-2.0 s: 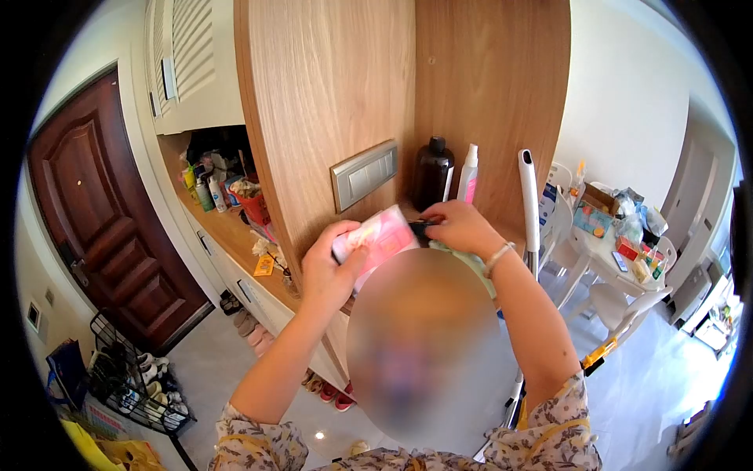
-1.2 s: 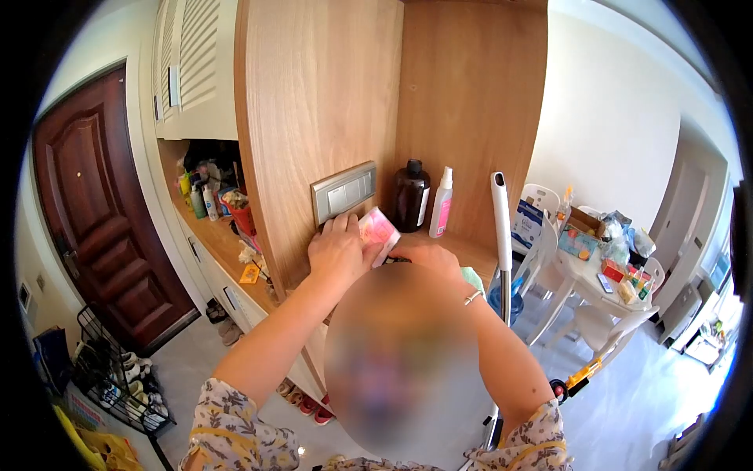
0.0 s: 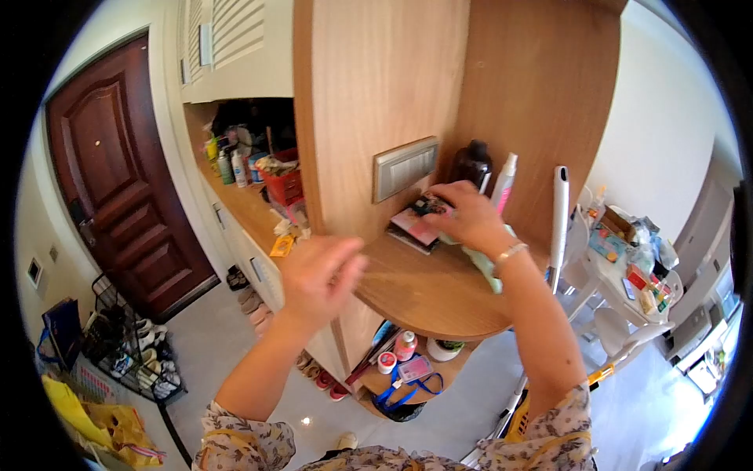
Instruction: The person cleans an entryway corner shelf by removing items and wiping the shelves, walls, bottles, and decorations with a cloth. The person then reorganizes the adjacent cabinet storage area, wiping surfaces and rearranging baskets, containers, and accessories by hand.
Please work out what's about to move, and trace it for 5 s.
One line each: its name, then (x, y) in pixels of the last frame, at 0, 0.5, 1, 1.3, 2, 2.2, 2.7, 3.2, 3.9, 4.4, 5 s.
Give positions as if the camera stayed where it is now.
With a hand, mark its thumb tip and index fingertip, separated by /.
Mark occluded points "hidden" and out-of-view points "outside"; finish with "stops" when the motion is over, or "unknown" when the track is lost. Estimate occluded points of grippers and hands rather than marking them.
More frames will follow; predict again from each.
light green cloth: (480, 260) (488, 289) (488, 293) (484, 331) (491, 396) (483, 412) (509, 406) (521, 414) (499, 423) (503, 376) (499, 327)
glass diffuser with white flowers: (289, 231) (303, 259) (274, 264) (298, 314) (477, 381) (485, 392) (490, 392) (488, 405) (496, 401) (541, 283) (521, 224)
left hand: (356, 256)/(355, 244) (313, 272)/(297, 254) (290, 272)/(276, 259) (310, 331)/(292, 292) (483, 417)/(493, 360) (486, 426)/(504, 371) (499, 418)/(509, 371) (477, 427)/(510, 399) (497, 424)/(514, 379) (557, 311)/(547, 278) (528, 247)/(516, 223)
right hand: (429, 220)/(434, 192) (490, 293)/(492, 282) (502, 292)/(498, 285) (515, 313)/(492, 312) (518, 381)/(501, 353) (509, 391)/(490, 369) (508, 409)/(515, 383) (519, 408)/(523, 401) (523, 395)/(500, 373) (511, 369)/(510, 349) (510, 329)/(511, 316)

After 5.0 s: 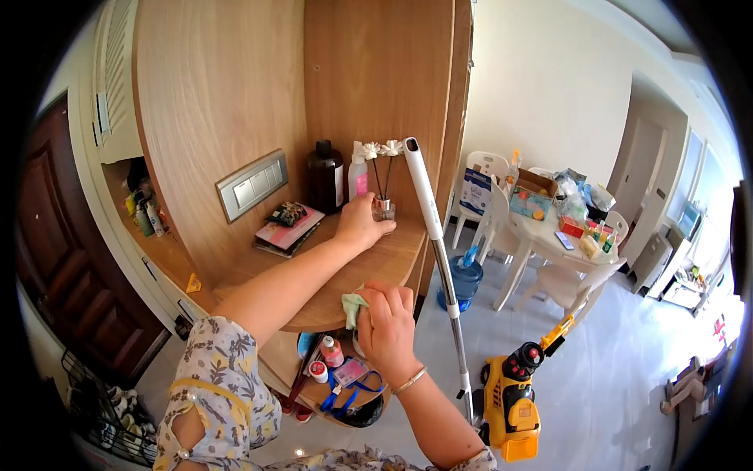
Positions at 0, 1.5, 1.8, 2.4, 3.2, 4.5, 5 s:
light green cloth: (353, 309) (356, 305) (352, 308) (358, 308) (292, 352) (302, 397) (326, 409)
yellow sachet: (193, 283) (193, 283) (193, 283) (194, 279) (262, 328) (283, 346) (327, 363)
left hand: (392, 226)/(375, 206) (134, 334)/(155, 299) (182, 284)/(184, 286) (198, 284)/(190, 286) (263, 353)/(250, 334) (271, 361)/(264, 334) (195, 310)/(187, 302)
right hand: (368, 308)/(362, 295) (366, 308)/(358, 296) (354, 301)/(357, 296) (363, 303)/(360, 296) (295, 343)/(304, 304) (292, 374)/(291, 366) (325, 389)/(323, 378)

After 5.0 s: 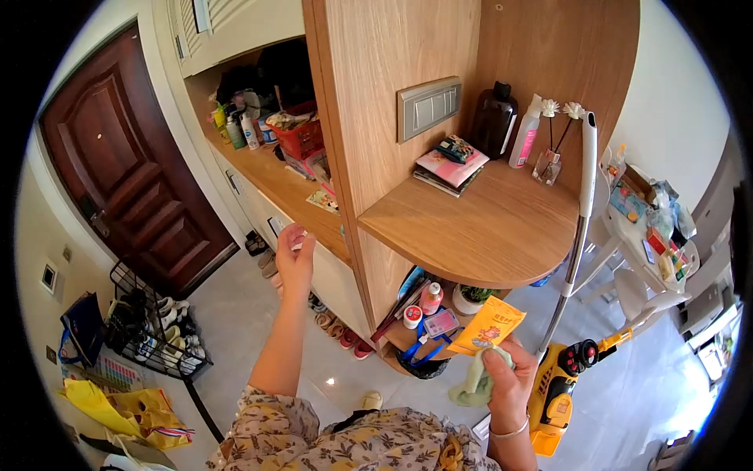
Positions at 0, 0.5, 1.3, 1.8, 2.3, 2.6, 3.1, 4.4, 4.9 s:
light green cloth: (479, 378) (480, 377) (522, 392) (549, 406) (544, 403) (545, 401) (544, 394) (538, 400) (536, 400)
yellow sachet: (487, 326) (491, 329) (534, 346) (567, 364) (561, 359) (563, 359) (559, 350) (551, 357) (549, 355)
small blue-capped bottle: (344, 233) (329, 245) (464, 198) (520, 153) (575, 183) (576, 176) (580, 179) (571, 164) (570, 164)
left hand: (309, 236)/(298, 225) (341, 255)/(341, 227) (448, 208)/(452, 177) (518, 157)/(510, 146) (573, 182)/(566, 178) (575, 176)/(566, 166) (574, 179)/(570, 158) (569, 172)/(557, 164) (569, 172)/(557, 163)
right hand: (484, 355)/(483, 343) (492, 357)/(486, 343) (525, 371)/(523, 360) (557, 386)/(555, 380) (550, 381)/(549, 373) (553, 382)/(551, 373) (550, 373)/(548, 365) (543, 379)/(541, 371) (542, 378)/(540, 369)

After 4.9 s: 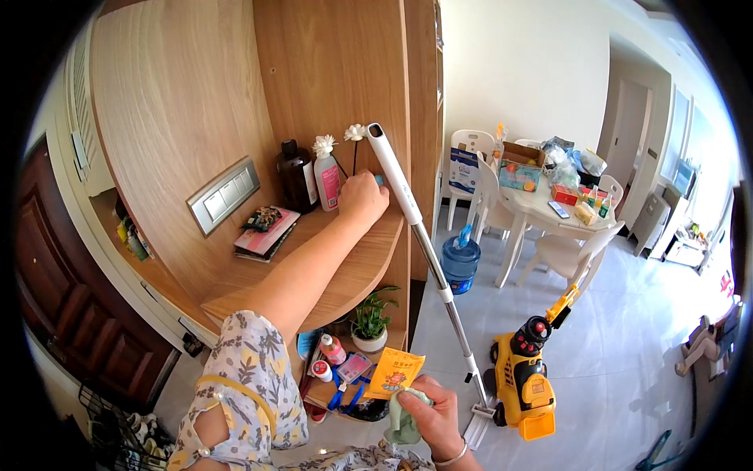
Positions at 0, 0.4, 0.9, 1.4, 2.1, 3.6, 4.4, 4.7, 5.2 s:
light green cloth: (404, 419) (403, 414) (353, 342) (312, 250) (236, 167) (127, 233) (138, 242) (129, 196) (266, 341)
yellow sachet: (394, 374) (393, 369) (263, 298) (221, 292) (232, 287) stops
left hand: (381, 190)/(368, 187) (393, 181)/(380, 186) (256, 307)/(267, 284) (216, 293)/(203, 272) (183, 293)/(166, 269) (197, 306)/(190, 284) (198, 310)/(186, 285) (203, 337)/(193, 321) (203, 343)/(183, 322)
right hand: (399, 398)/(396, 389) (398, 392)/(396, 384) (356, 283)/(347, 283) (320, 263)/(321, 244) (239, 163)/(251, 140) (141, 236)/(139, 195) (162, 254)/(128, 248) (131, 237)/(116, 221) (283, 368)/(258, 344)

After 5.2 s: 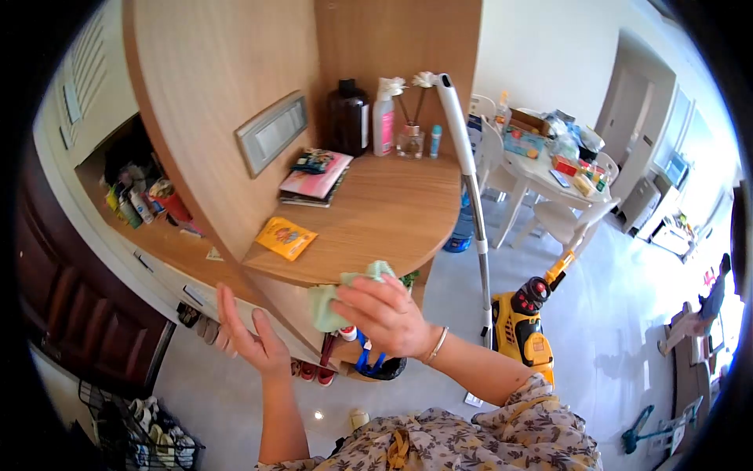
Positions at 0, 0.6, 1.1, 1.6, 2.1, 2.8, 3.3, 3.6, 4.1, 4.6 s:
light green cloth: (345, 297) (454, 210) (329, 286) (323, 287) (317, 289) (284, 328) (218, 298) (207, 272) (217, 285) (219, 288)
clear basket with pink rim: (204, 225) (204, 225) (204, 225) (204, 225) (204, 225) (204, 225) (204, 225) (204, 225) (213, 222) (182, 238)
left hand: (252, 311)/(224, 289) (250, 293)/(228, 268) (301, 308)/(271, 274) unknown
right hand: (364, 327)/(338, 302) (458, 223)/(460, 200) (357, 321)/(356, 280) unknown

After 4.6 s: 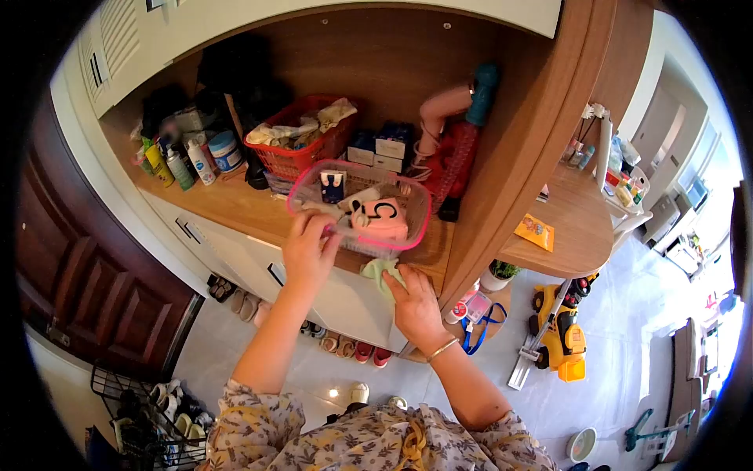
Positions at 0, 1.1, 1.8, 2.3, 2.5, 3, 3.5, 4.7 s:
light green cloth: (381, 274) (390, 273) (351, 267) (283, 260) (318, 245) (345, 242) stops
clear basket with pink rim: (359, 208) (200, 213) (198, 181) stops
green cartoon card: (369, 228) (369, 228) (331, 233) (263, 225) (255, 211) (247, 204) stops
red basket with cloths: (301, 138) (301, 138) (301, 138) (301, 138) (301, 138) (302, 138) (298, 137) (205, 159)
left hand: (336, 235)/(331, 223) (190, 237)/(181, 230) (246, 249)/(244, 224) (266, 251)/(273, 238) (247, 233)/(257, 220) (279, 174)/(272, 142) (267, 150)/(263, 131) (180, 189)/(171, 175)
right hand: (403, 299)/(388, 274) (396, 254)/(403, 250) (343, 272)/(352, 248) (291, 256)/(286, 246) (328, 238)/(328, 226) (353, 231)/(360, 222) stops

